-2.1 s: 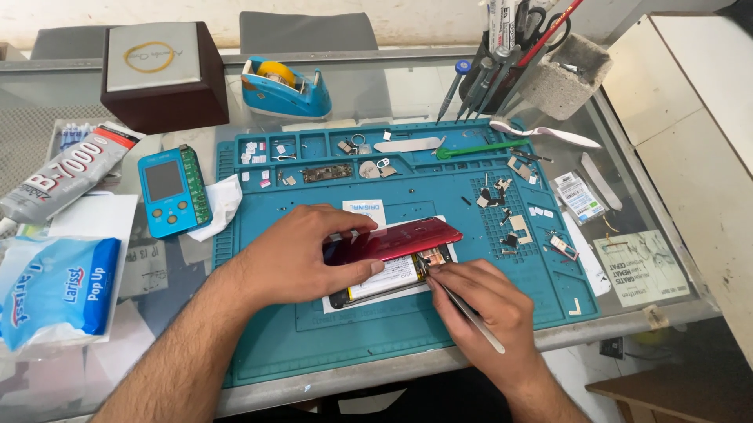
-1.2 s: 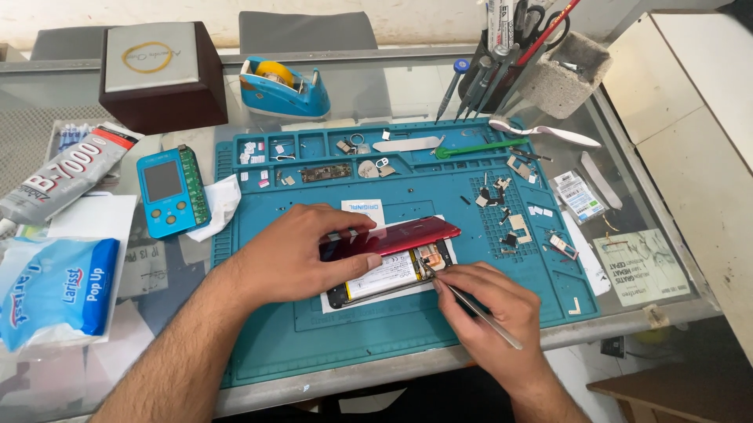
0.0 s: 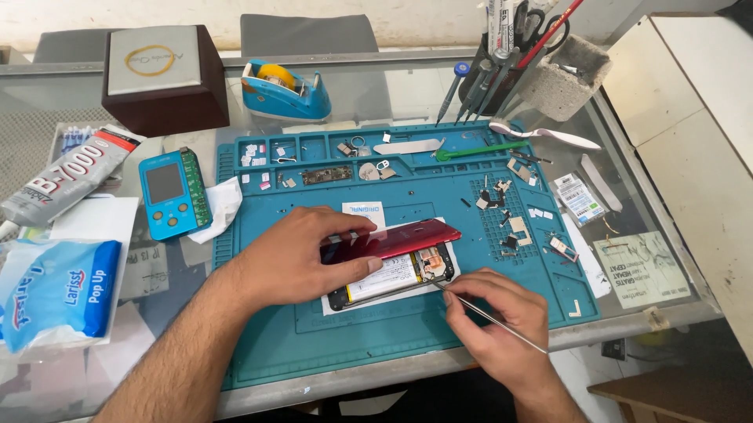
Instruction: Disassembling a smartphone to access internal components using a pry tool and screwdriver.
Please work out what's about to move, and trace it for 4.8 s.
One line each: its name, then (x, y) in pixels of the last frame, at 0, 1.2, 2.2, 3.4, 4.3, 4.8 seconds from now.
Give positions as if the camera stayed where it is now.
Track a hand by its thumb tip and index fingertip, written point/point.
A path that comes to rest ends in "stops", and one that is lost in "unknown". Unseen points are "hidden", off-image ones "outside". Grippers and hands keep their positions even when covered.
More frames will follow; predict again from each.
metal tweezers: (492, 318) (633, 195) hidden hidden hidden hidden
precision screwdriver with blue cap: (453, 90) (453, 90) (453, 90) (678, 249) (647, 267) (654, 272)
right hand: (446, 295)/(446, 291) (621, 219)/(639, 255) (474, 121)/(478, 97) (635, 264)/(685, 211) (611, 272)/(692, 245) (618, 276)/(701, 250)

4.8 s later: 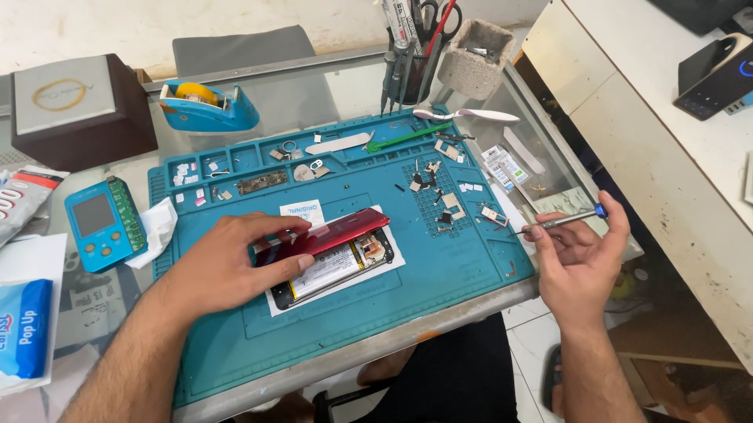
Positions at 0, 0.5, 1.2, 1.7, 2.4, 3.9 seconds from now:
precision screwdriver with blue cap: (562, 221) (563, 221) (550, 227) (554, 227) (543, 233) (391, 244)
right hand: (537, 231)/(597, 195) (538, 232)/(601, 195) (526, 240)/(576, 206) (533, 238)/(585, 206) (526, 243)/(564, 217) (386, 265)/(410, 210)

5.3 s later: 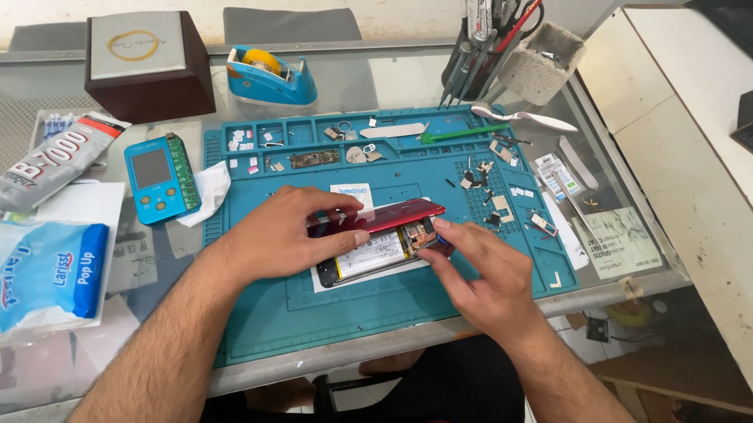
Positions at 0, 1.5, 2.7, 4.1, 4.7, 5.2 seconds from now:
precision screwdriver with blue cap: (431, 241) (438, 240) (430, 226) (626, 234) (607, 234) (600, 239)
right hand: (427, 252)/(433, 219) (437, 246)/(441, 223) (422, 234)/(435, 208) (593, 243)/(683, 212) (579, 243)/(655, 212) (572, 252)/(641, 221)

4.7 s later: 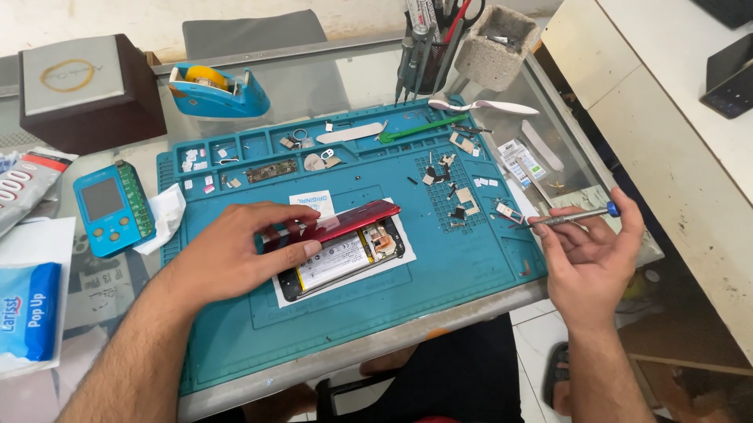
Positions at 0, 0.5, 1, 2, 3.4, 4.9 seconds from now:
precision screwdriver with blue cap: (567, 217) (560, 224) (557, 223) (557, 224) (380, 223) (364, 220)
right hand: (542, 229)/(610, 192) (536, 239)/(596, 203) (533, 238)/(588, 203) (535, 237)/(590, 203) (379, 231)/(378, 199) (371, 216)/(359, 194)

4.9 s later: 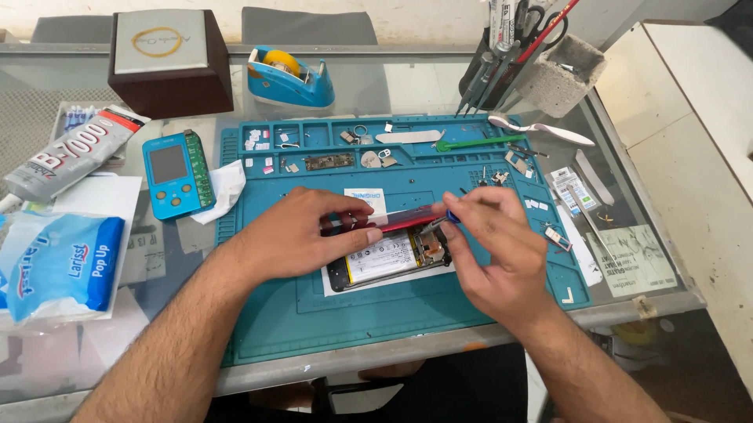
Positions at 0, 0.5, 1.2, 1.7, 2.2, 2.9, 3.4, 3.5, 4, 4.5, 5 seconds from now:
red phone back cover: (386, 221) (383, 221) (382, 222) (382, 220) (389, 220) (397, 244) (405, 246) (405, 244) (391, 208) (401, 211) (397, 224)
smartphone body with exposed battery: (386, 258) (386, 258) (386, 258) (386, 258) (386, 258) (399, 260) (405, 259) (403, 256) (392, 218) (398, 216) (390, 234)
precision screwdriver with blue cap: (438, 222) (435, 223) (435, 223) (435, 219) (453, 230) (576, 234) (573, 242) (556, 244) (473, 238) (446, 191) (417, 207)
left hand: (376, 235)/(371, 214) (374, 235)/(370, 216) (374, 234)/(371, 214) (378, 235)/(374, 214) (377, 237)/(374, 214) (377, 295)/(383, 212) (392, 295)/(380, 228) (391, 296)/(373, 234) (424, 269)/(358, 203) (409, 240)/(389, 204) (395, 281)/(391, 232)
right hand: (442, 219)/(440, 196) (437, 226)/(441, 200) (437, 225)/(434, 199) (440, 221)/(436, 193) (445, 233)/(456, 212) (579, 231)/(618, 195) (573, 236)/(599, 199) (552, 243)/(567, 207) (437, 252)/(420, 222) (404, 218)/(415, 200) (379, 274)/(416, 217)

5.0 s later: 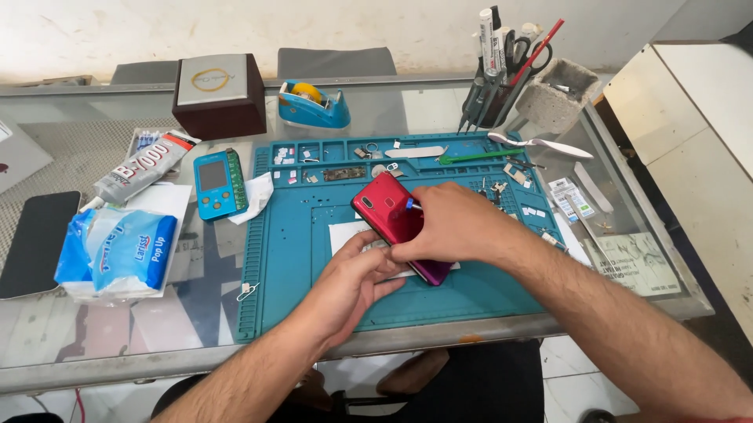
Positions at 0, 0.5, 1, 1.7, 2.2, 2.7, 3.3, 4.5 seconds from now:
red phone back cover: (398, 221) (380, 220) (379, 244) (404, 236) (405, 227) stops
smartphone body with exposed battery: (394, 231) (379, 231) (381, 254) (405, 257) stops
precision screwdriver with blue cap: (414, 206) (395, 213) (388, 227) (440, 216) (495, 228) (469, 256) (653, 231) (606, 241)
left hand: (393, 266)/(395, 230) (372, 276)/(378, 248) (369, 283)/(363, 208) (375, 261)/(372, 219) (373, 239)/(369, 217) (376, 242)/(370, 223) stops
right hand: (380, 260)/(416, 217) (391, 263)/(407, 212) (408, 273)/(399, 221) (436, 259)/(425, 214) (464, 255)/(469, 237) (455, 263)/(458, 246) (663, 209)/(662, 215) (579, 250)/(642, 214)

